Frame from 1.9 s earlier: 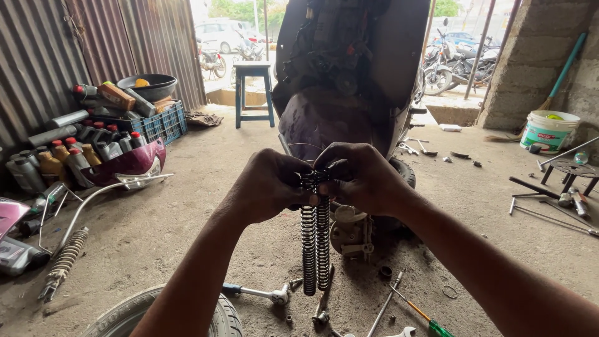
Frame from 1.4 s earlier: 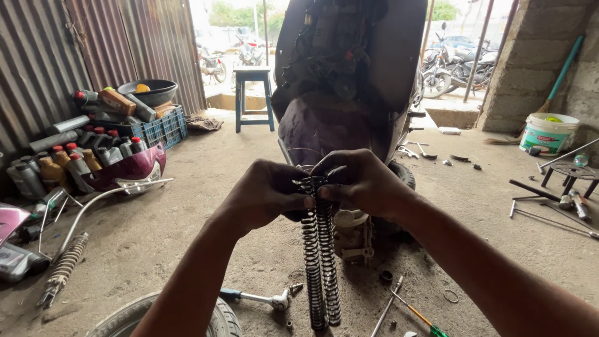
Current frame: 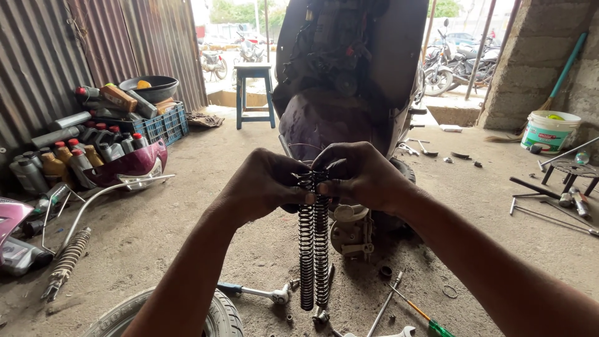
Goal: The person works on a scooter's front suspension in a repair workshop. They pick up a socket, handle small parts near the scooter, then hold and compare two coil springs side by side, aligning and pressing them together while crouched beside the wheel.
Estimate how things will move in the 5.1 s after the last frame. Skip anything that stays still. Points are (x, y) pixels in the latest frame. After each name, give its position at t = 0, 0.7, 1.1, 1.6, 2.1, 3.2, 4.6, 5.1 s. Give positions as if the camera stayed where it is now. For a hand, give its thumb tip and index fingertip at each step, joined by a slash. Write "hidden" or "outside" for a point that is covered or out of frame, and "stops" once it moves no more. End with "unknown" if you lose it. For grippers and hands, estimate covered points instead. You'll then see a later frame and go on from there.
steel coil spring with tightly wound end: (306, 243) (229, 254) (225, 266) (231, 245) (235, 240) (237, 238) (216, 209) (239, 228)
steel coil spring: (321, 242) (242, 254) (239, 264) (248, 249) (251, 243) (253, 235) (261, 227) (241, 236)
left hand: (311, 196)/(316, 176) (238, 216)/(234, 201) (228, 223)/(227, 208) (231, 205)/(229, 187) (234, 195)/(230, 179) (238, 192)/(233, 176) (194, 159)/(188, 145) (230, 175)/(224, 162)
right hand: (318, 192)/(312, 172) (240, 208)/(240, 195) (233, 211)/(230, 199) (238, 196)/(235, 182) (240, 198)/(241, 181) (247, 188)/(242, 173) (261, 181)/(257, 166) (251, 175)/(246, 165)

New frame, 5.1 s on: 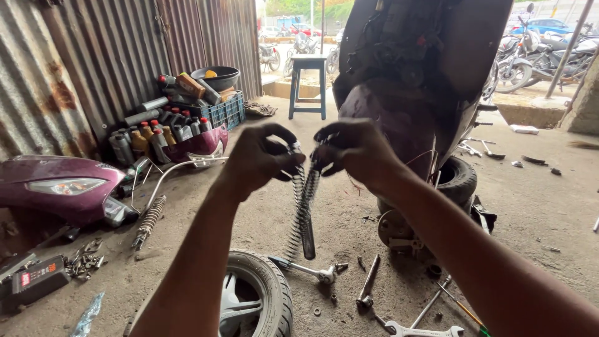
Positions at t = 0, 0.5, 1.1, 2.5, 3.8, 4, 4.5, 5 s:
steel coil spring with tightly wound end: (301, 204) (288, 200) (300, 210) (306, 289) (311, 320) (305, 318) (319, 312) (315, 320)
steel coil spring: (302, 212) (328, 206) (314, 213) (332, 292) (332, 308) (334, 308) (330, 313) (330, 313)
left hand: (298, 153)/(292, 140) (291, 144)/(289, 136) (304, 150)/(302, 141) (311, 273)/(308, 263) (302, 303)/(312, 297) (305, 300)/(307, 288) (316, 297)/(319, 290) (315, 299)/(314, 294)
right hand: (317, 155)/(312, 145) (326, 156)/(324, 147) (311, 165)/(310, 155) (330, 269)/(332, 264) (340, 285)/(337, 290) (336, 280)/(337, 284) (335, 291)/(336, 294) (330, 289)/(334, 292)

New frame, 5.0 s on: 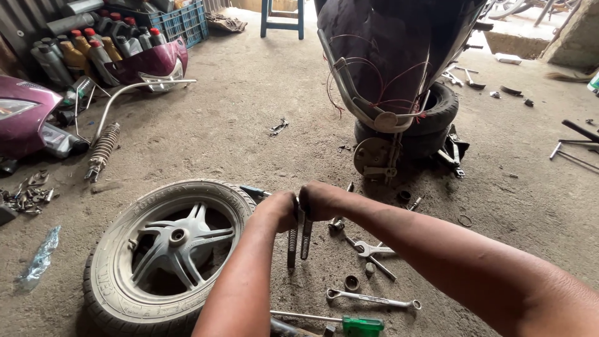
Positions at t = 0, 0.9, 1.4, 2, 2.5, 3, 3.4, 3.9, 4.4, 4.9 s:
steel coil spring with tightly wound end: (292, 241) (295, 238) (295, 239) (297, 237) (283, 244) (234, 200) (262, 196) (286, 228) (291, 235) (298, 246)
steel coil spring: (306, 234) (304, 237) (306, 237) (306, 236) (300, 232) (293, 227) (292, 221) (313, 221) (311, 230) (306, 235)
left hand: (291, 222)/(291, 217) (292, 224)/(291, 216) (297, 224)/(294, 215) (296, 223)/(293, 216) (279, 212)/(268, 201) (234, 170)/(226, 165) (250, 172)/(245, 161) (284, 217)/(280, 199) (287, 223)/(287, 211) (298, 226)/(294, 217)
right hand: (307, 212)/(311, 215) (307, 217)/(309, 219) (306, 217)/(310, 218) (307, 217)/(309, 217) (322, 206)/(322, 204) (292, 214)/(296, 211) (293, 201)/(293, 199) (316, 203)/(316, 202) (313, 214)/(314, 212) (308, 226)/(311, 219)

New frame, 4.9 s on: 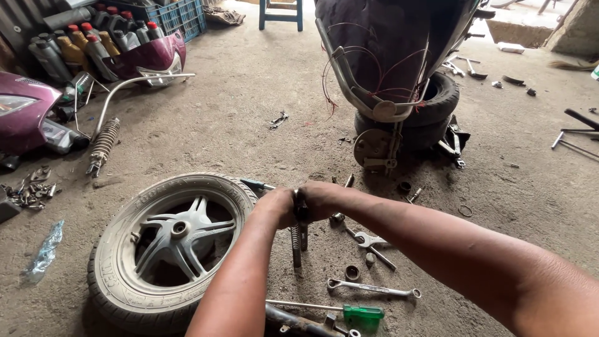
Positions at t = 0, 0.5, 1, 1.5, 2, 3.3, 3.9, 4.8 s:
steel coil spring with tightly wound end: (295, 240) (290, 233) (296, 234) (295, 233) (293, 236) hidden (216, 232) (206, 234)
steel coil spring: (303, 228) (306, 229) (305, 230) (303, 232) (303, 234) (248, 242) (227, 244) (227, 244)
left hand: (295, 219)/(291, 211) (288, 216)/(287, 211) (291, 220)/(291, 210) (291, 216)/(291, 208) (305, 216)/(290, 208) (239, 226)/(236, 227) (220, 154)/(217, 157) (189, 223)/(186, 221)
right hand: (305, 219)/(308, 213) (305, 210)/(314, 208) (304, 214)/(311, 211) (305, 215)/(308, 212) (304, 214)/(309, 213) (335, 206)/(331, 203) (342, 206)/(340, 201) (379, 214)/(379, 216)

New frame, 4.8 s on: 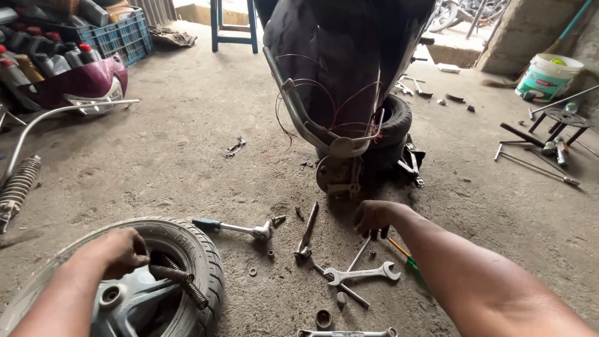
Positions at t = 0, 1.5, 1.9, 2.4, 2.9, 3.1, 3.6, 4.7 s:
steel coil spring with tightly wound end: (168, 272) (155, 279) (165, 278) (166, 285) (172, 286) (175, 283) (147, 221) (201, 238)
steel coil spring: (185, 285) (185, 285) (185, 285) (185, 285) (185, 285) (185, 285) (195, 266) (217, 245)
left hand: (147, 262)/(143, 260) (176, 255)/(171, 249) (186, 255)/(178, 247) (184, 262)/(176, 256) (171, 277)/(177, 268) (165, 294)/(182, 276) (132, 203)/(129, 199) (196, 216)/(193, 208)
right hand: (356, 230)/(357, 232) (367, 243)/(369, 246) (367, 258)/(367, 251) (368, 245)/(371, 248) (349, 241)/(356, 237) (319, 229)/(320, 223) (202, 301)/(216, 277) (214, 215)/(224, 217)

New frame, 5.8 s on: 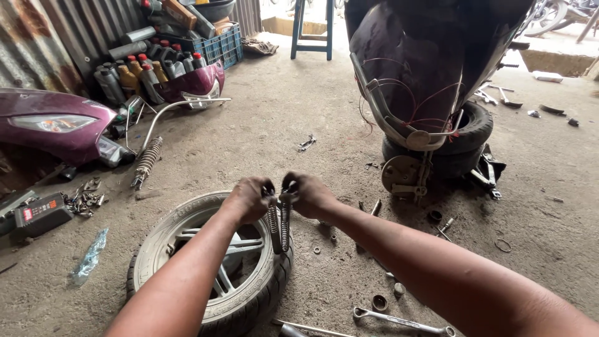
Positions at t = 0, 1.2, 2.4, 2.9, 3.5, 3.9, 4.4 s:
steel coil spring with tightly wound end: (273, 223) (271, 170) (267, 191) (268, 212) (263, 229) (264, 231) (259, 224)
steel coil spring: (285, 221) (283, 176) (301, 180) (308, 207) (282, 222) (273, 225) (271, 226)
left hand: (271, 199)/(272, 193) (230, 156)/(235, 158) (260, 162)/(253, 163) (269, 187)/(267, 178) (267, 209)/(262, 198) (262, 208)/(263, 199) (260, 206)/(259, 196)
right hand: (282, 195)/(283, 189) (301, 202)/(321, 207) (318, 157)/(323, 154) (305, 183)/(305, 177) (279, 203)/(276, 194) (272, 204)/(267, 197) (268, 206)/(267, 199)

